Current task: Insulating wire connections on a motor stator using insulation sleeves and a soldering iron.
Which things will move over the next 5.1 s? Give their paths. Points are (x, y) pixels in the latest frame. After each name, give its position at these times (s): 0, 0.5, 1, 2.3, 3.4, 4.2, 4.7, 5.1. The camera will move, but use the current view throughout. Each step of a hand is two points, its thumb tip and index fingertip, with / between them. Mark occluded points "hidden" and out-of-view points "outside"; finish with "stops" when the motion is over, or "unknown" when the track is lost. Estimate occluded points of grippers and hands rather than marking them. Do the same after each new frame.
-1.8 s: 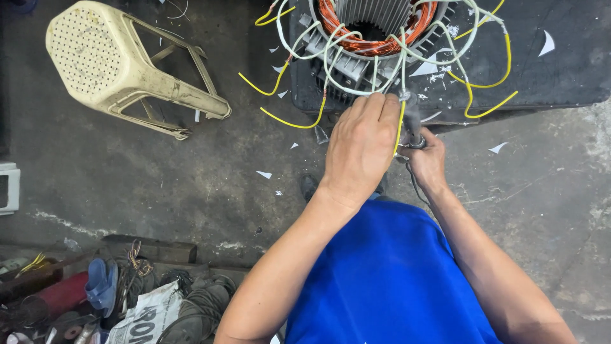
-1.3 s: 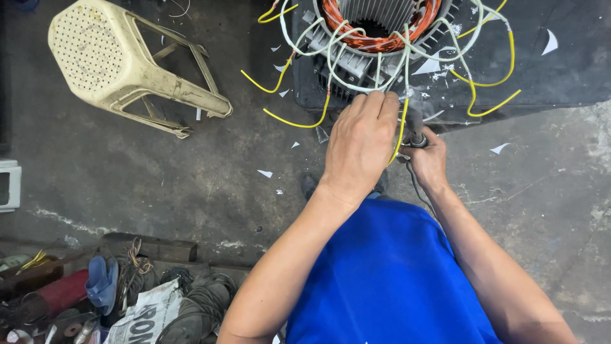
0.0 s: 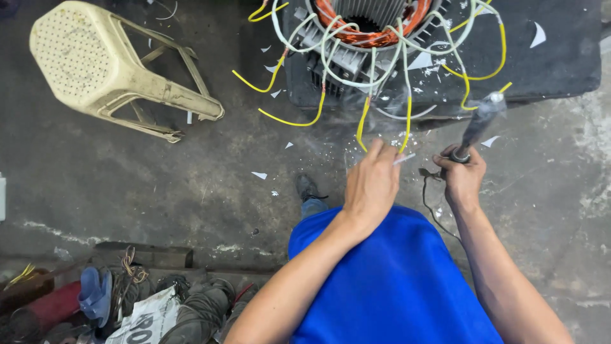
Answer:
large black soldering iron: (473, 134) (486, 144) (503, 161) (577, 152) (485, 141) (459, 135) (439, 137) (436, 136)
bent silver solder wire: (397, 161) (394, 191) (300, 97) hidden (422, 147) (389, 161) (367, 171) (398, 166)
copper-wound motor stator with yellow leads: (368, 24) (368, 24) (368, 24) (383, 26) (401, 37) stops
left hand: (397, 158)/(398, 160) (389, 188)/(391, 188) (319, 98)/(300, 69) (378, 105)/(322, 78) (452, 147)/(433, 116) (433, 166)/(434, 170) (429, 170)/(427, 161) (431, 171)/(428, 164)
right hand: (431, 158)/(442, 153) (443, 165)/(455, 161) (449, 175)/(463, 174) (512, 165)/(528, 166) (449, 177)/(458, 168) (431, 174)/(439, 163) (421, 172)/(425, 162) (422, 170)/(424, 158)

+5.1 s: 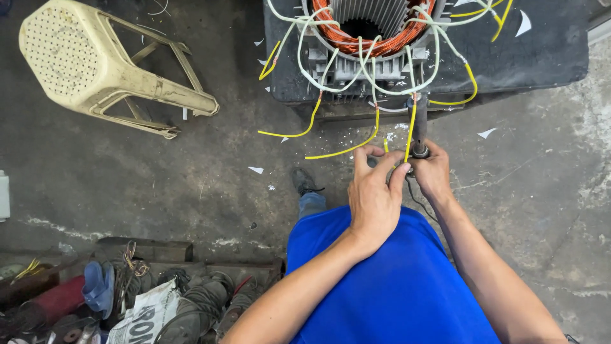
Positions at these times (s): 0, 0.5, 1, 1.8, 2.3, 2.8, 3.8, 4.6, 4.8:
large black soldering iron: (420, 129) (420, 125) (420, 118) (421, 115) (422, 118) (423, 116) (424, 115) (419, 115) (418, 114)
bent silver solder wire: (372, 161) (356, 181) (348, 180) (402, 137) (362, 162) (393, 119) (336, 132) (409, 140) (416, 145)
left hand: (404, 165)/(402, 159) (364, 185)/(361, 165) (358, 178)/(358, 193) (403, 142)/(409, 146) (412, 156)/(419, 156) (386, 123)/(389, 122) (408, 116)/(410, 106) (404, 141)/(406, 140) (413, 149)/(413, 148)
right hand: (407, 163)/(408, 151) (400, 159)/(406, 147) (399, 150)/(403, 137) (405, 143)/(409, 134) (404, 145)/(406, 135) (399, 145)/(408, 134) (411, 141)/(413, 135) stops

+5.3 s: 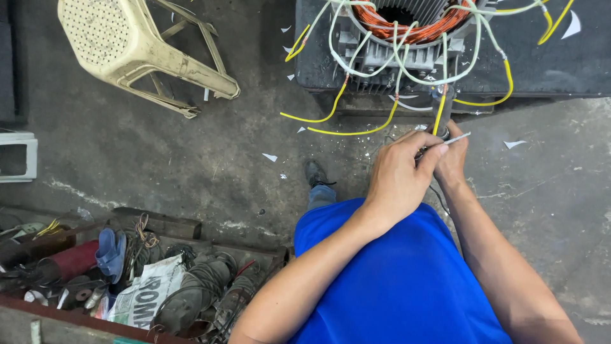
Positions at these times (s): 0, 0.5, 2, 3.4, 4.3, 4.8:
bent silver solder wire: (449, 141) (419, 116) (356, 137) (349, 128) (352, 129) (346, 131)
left hand: (443, 146)/(445, 145) (413, 122)/(416, 122) (436, 100)/(430, 99) (432, 102)/(433, 96) stops

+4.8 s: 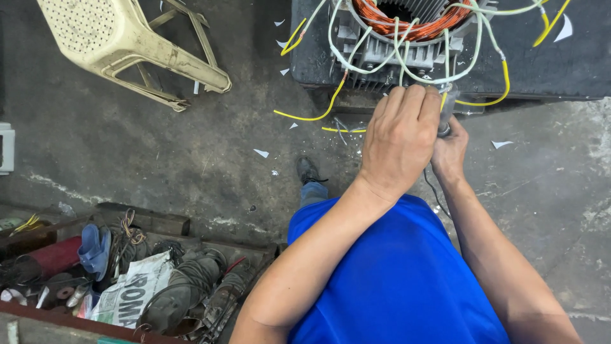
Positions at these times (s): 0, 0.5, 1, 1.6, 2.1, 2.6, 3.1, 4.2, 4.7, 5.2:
large black soldering iron: (445, 113) (446, 113) (446, 113) (447, 113) (451, 114) (452, 113) (493, 152) (580, 205) (513, 185) (426, 148)
bent silver solder wire: (344, 127) (344, 127) (343, 128) (344, 127) (359, 133) (356, 135) (357, 166) (401, 181) (380, 186) (356, 167)
left hand: (427, 100)/(432, 96) (426, 100)/(433, 95) (427, 104)/(433, 96) (428, 103)/(434, 96) (428, 96)/(435, 90) (425, 107)/(435, 93) (400, 170)/(405, 158) (456, 164)/(460, 162) (384, 180)/(380, 153) (373, 163)/(370, 143)
right hand: (422, 129)/(429, 126) (420, 128)/(429, 124) (423, 129)/(431, 125) (421, 127)/(430, 123) (419, 127)/(431, 122) (423, 125)/(434, 131) (445, 161)/(458, 159) (519, 204)/(537, 210) (462, 202)/(478, 198) (399, 182)/(405, 170)

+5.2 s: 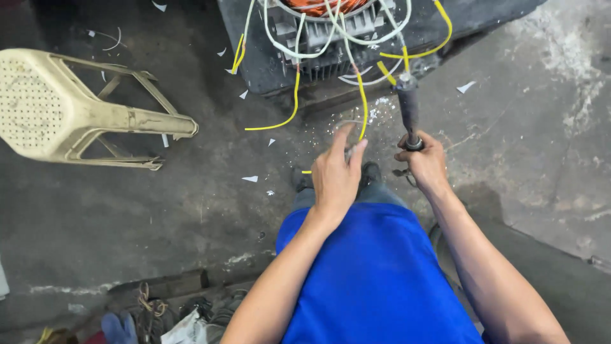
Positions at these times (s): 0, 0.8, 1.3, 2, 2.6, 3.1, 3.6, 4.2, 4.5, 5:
large black soldering iron: (411, 118) (388, 107) (387, 100) (386, 96) (386, 95) (387, 94) stops
bent silver solder wire: (348, 153) (320, 167) (318, 149) (321, 133) (337, 79) (349, 70) (355, 70) (354, 67) (286, 103) (285, 98)
left hand: (363, 144)/(354, 126) (364, 166)/(366, 157) (375, 163)/(376, 153) (328, 141)/(337, 145) (326, 86)/(337, 78) (333, 84)/(342, 70) (337, 91)/(347, 70) (338, 88)/(345, 67) (341, 84)/(347, 63) (347, 73)/(352, 57)
right hand: (396, 159)/(398, 146) (377, 143)/(381, 131) (371, 135)/(377, 122) (366, 131)/(373, 119) (370, 125)/(377, 114) (367, 125)/(374, 114) (374, 123)/(379, 113) stops

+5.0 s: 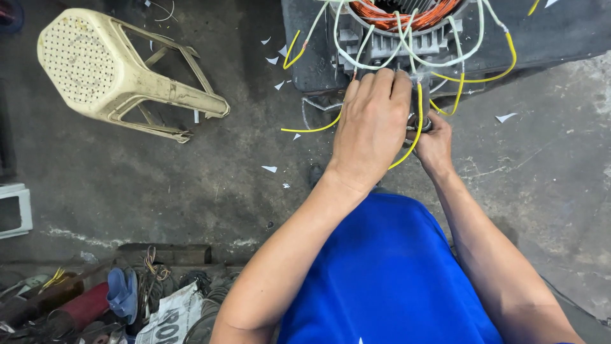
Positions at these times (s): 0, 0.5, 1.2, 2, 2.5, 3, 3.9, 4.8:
large black soldering iron: (423, 105) (422, 105) (423, 104) (423, 106) (474, 126) (520, 168) (547, 147) (401, 136)
bent silver solder wire: (327, 107) (328, 103) (329, 105) (333, 111) (359, 154) (392, 122) (403, 177) (340, 164)
left hand: (395, 90)/(402, 74) (403, 96)/(406, 79) (405, 99)/(408, 84) (402, 98)/(407, 83) (351, 168)/(363, 161) (416, 148)/(401, 118) (413, 193)/(410, 184) (355, 127)/(350, 110)
right hand: (397, 133)/(409, 124) (399, 133)/(410, 123) (408, 132)/(413, 125) (401, 135)/(411, 126) (427, 147)/(439, 142) (470, 179)/(483, 181) (496, 175)/(509, 170) (380, 173)/(389, 161)

